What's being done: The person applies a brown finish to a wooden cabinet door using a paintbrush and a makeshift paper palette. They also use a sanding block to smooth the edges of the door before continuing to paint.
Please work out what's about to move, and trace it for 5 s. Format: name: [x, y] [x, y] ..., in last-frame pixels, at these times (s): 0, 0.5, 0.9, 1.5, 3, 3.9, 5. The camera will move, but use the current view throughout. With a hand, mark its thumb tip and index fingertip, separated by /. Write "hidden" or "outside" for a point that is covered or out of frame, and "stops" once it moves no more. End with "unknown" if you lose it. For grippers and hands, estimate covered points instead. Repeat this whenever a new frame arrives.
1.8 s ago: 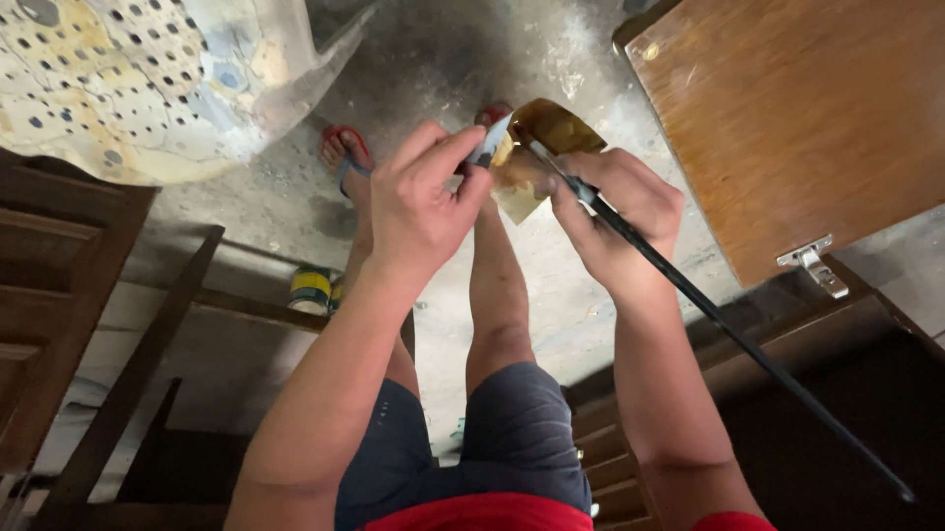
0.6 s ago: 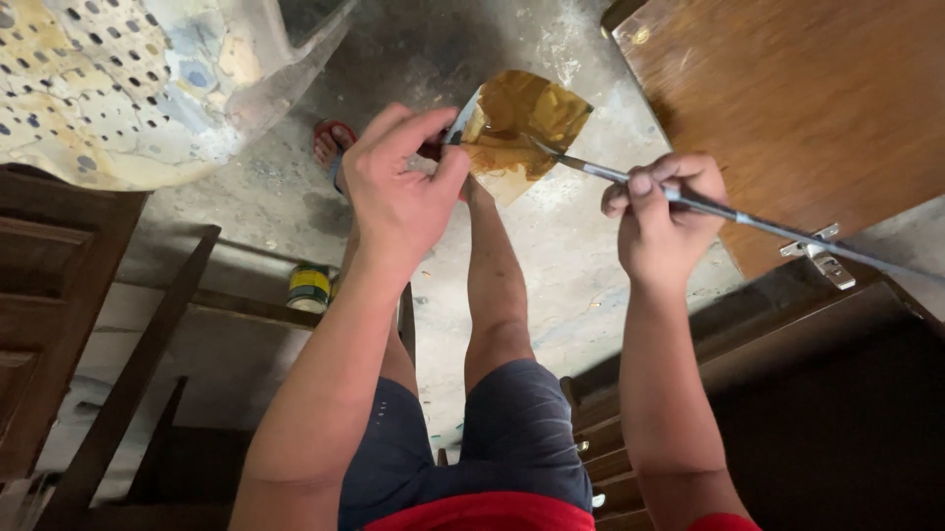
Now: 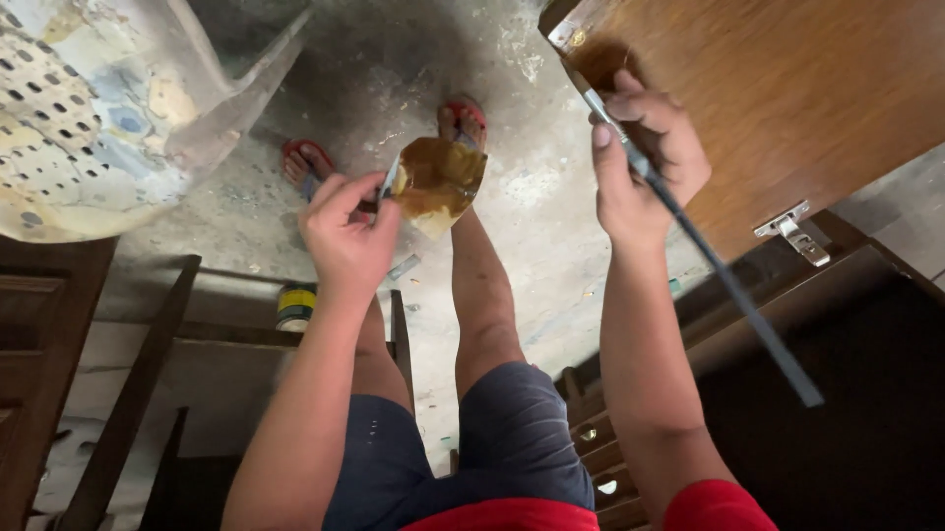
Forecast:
long black paintbrush: [687, 227] [666, 231] [658, 231] [661, 238] [647, 216] [498, 287] [507, 244]
brown-stained makeshift palette: [436, 181] [438, 189] [441, 193] [440, 198] [418, 218] outside outside
left hand: [380, 199]/[386, 176] [383, 206]/[390, 182] [390, 205]/[397, 183] [389, 213]/[397, 189] [374, 234]/[375, 212] outside outside
right hand: [606, 120]/[616, 111] [591, 114]/[601, 103] [586, 107]/[591, 98] [586, 107]/[593, 97] [550, 187]/[553, 158] [410, 303]/[427, 308] [439, 284]/[450, 288]

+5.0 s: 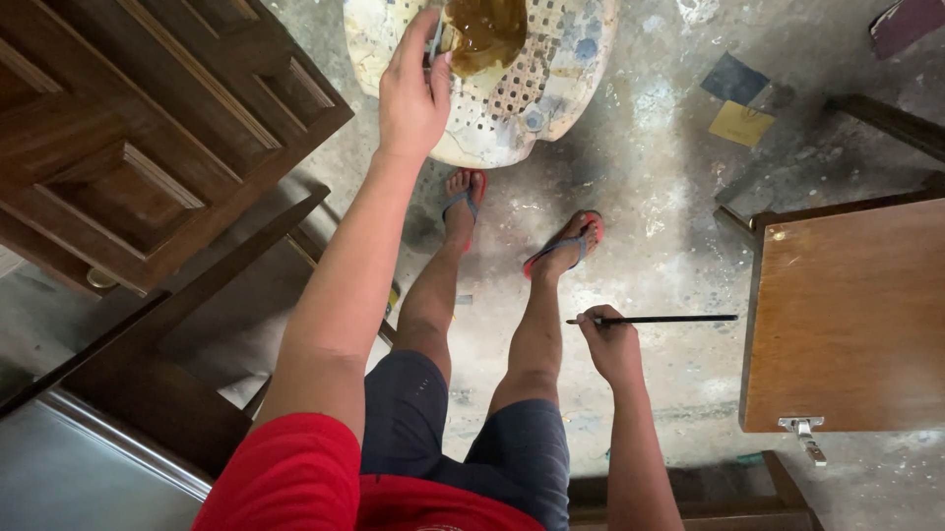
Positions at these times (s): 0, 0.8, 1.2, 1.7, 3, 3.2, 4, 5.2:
long black paintbrush: [653, 319] [649, 317] [638, 334] [610, 442] [682, 410] [696, 398] [773, 325] [794, 307]
brown-stained makeshift palette: [484, 32] [486, 35] [508, 12] stops
yellow sandpaper piece: [741, 124] [741, 124] [741, 124] [741, 124] [782, 114] [875, 55] [785, 222] [801, 223]
left hand: [437, 54]/[432, 12] [443, 73]/[446, 11] [402, 126]/[414, 127] [386, 382]/[393, 323] [777, 122]/[773, 105] [871, 29]/outside [741, 217]/[791, 219] [768, 222]/[798, 215]
right hand: [582, 318]/[584, 326] [579, 311]/[580, 321] [585, 301]/[588, 298] [621, 398]/[618, 386] [702, 381]/[720, 400] [689, 419]/[703, 422] [752, 296]/[843, 291] [758, 292]/[857, 289]

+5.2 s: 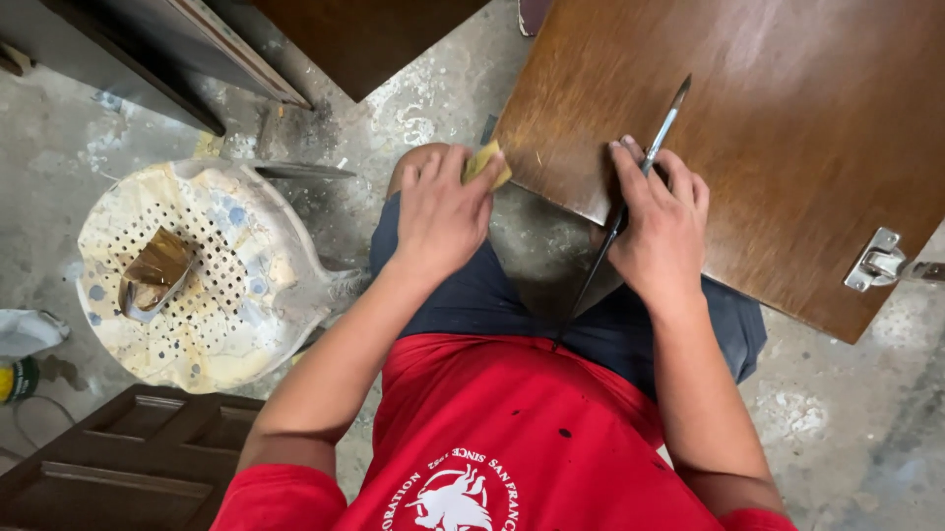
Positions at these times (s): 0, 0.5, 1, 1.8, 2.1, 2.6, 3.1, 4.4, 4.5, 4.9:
yellow sandpaper piece: [487, 164] [483, 166] [484, 169] [478, 219] [496, 217] [486, 201] [488, 187] [487, 176] stops
left hand: [489, 190]/[499, 162] [486, 190]/[496, 163] [485, 195]/[496, 166] [480, 235]/[488, 197] [479, 247]/[495, 160] [482, 226]/[489, 161] [490, 206]/[497, 166] [491, 198]/[498, 157] [493, 210]/[499, 167] [490, 201]/[497, 159]

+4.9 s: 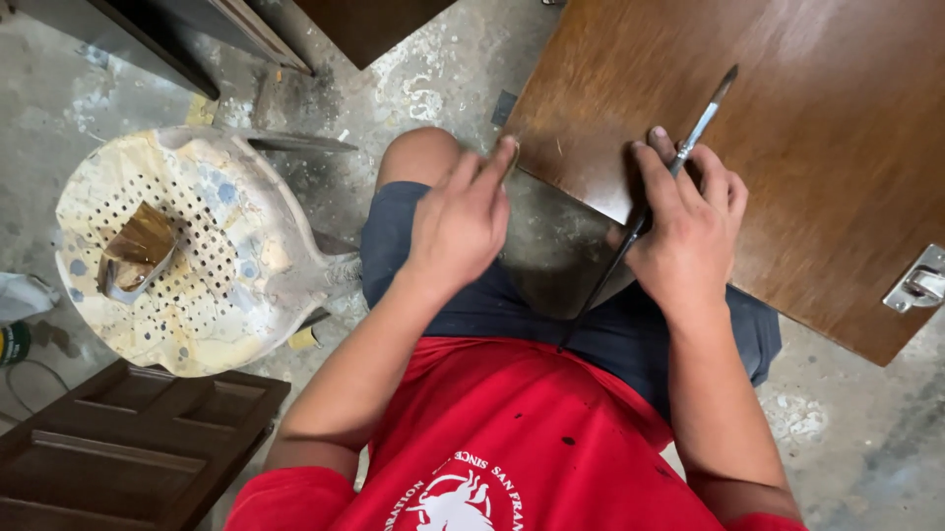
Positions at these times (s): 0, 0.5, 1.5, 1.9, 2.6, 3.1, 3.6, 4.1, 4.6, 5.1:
yellow sandpaper piece: [505, 162] [502, 155] [507, 152] [505, 156] [499, 213] [471, 161] [419, 170] [414, 117] [418, 144] [426, 170]
left hand: [502, 189]/[511, 142] [503, 187]/[511, 149] [505, 179]/[515, 140] [504, 189]/[515, 150] [491, 239]/[510, 145] [528, 185]/[484, 132] [498, 140]/[492, 142] [497, 122]/[488, 132] [487, 126]/[481, 139] [505, 164]/[492, 141]

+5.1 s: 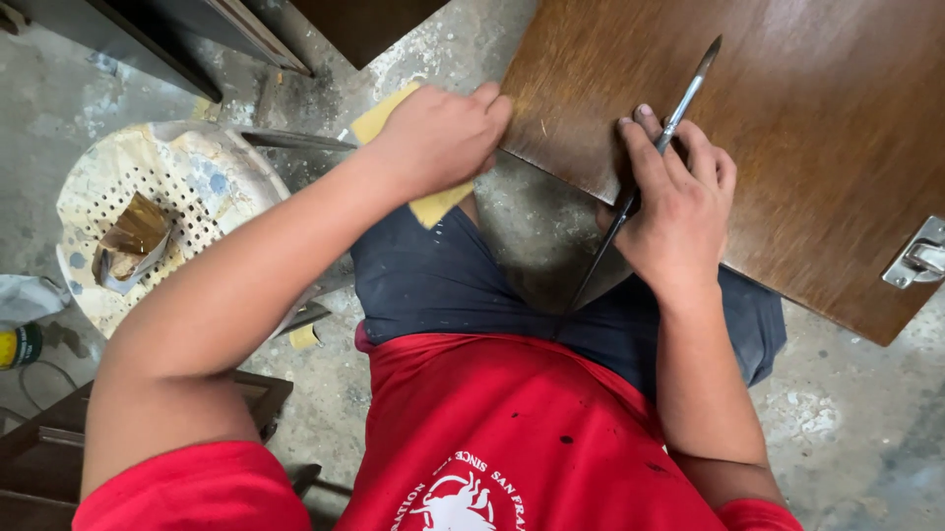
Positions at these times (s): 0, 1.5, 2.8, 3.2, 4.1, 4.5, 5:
long black paintbrush: [641, 184] [643, 188] [602, 174] [606, 175] [606, 189] stops
yellow sandpaper piece: [413, 153] [440, 257] [451, 211] [406, 147] [411, 96] [420, 86] [414, 159]
left hand: [493, 146]/[479, 123] [510, 213]/[488, 133] [499, 142]/[500, 130] [468, 119]/[467, 140] [489, 116]/[483, 126] [510, 125]/[504, 123] [482, 94]/[452, 95]
right hand: [607, 214]/[626, 124] [606, 218]/[626, 121] [549, 192]/[572, 112] [567, 199]/[577, 109] [568, 199]/[582, 116] stops

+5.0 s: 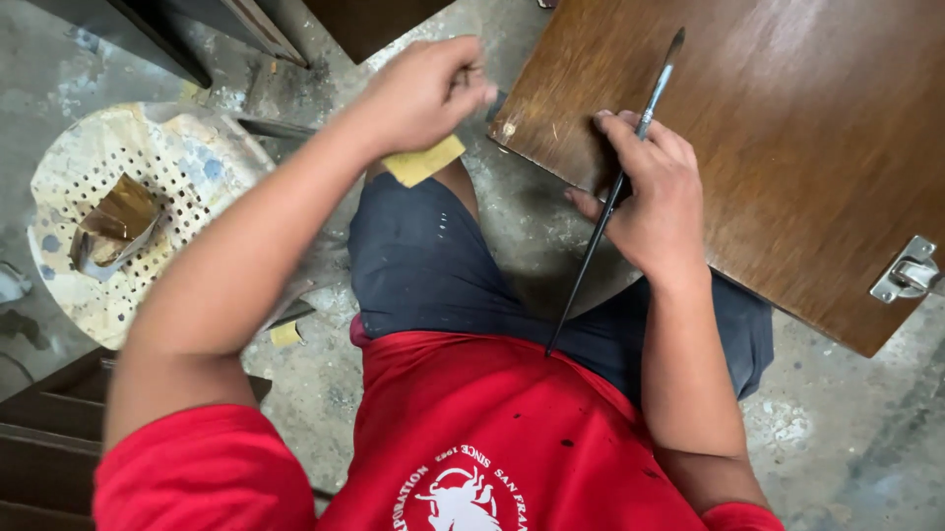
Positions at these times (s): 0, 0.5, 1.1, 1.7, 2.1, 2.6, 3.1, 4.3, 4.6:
yellow sandpaper piece: [422, 155] [440, 174] [423, 251] [482, 142] [494, 143] [494, 136] [497, 131] [485, 128] [494, 142]
left hand: [494, 93]/[465, 93] [498, 92]/[471, 83] [444, 279]/[426, 247] [484, 174]/[493, 140] [490, 170]/[505, 138] [491, 167]/[509, 138] [492, 150]/[506, 137] [487, 158]/[498, 130] [478, 162]/[502, 137]

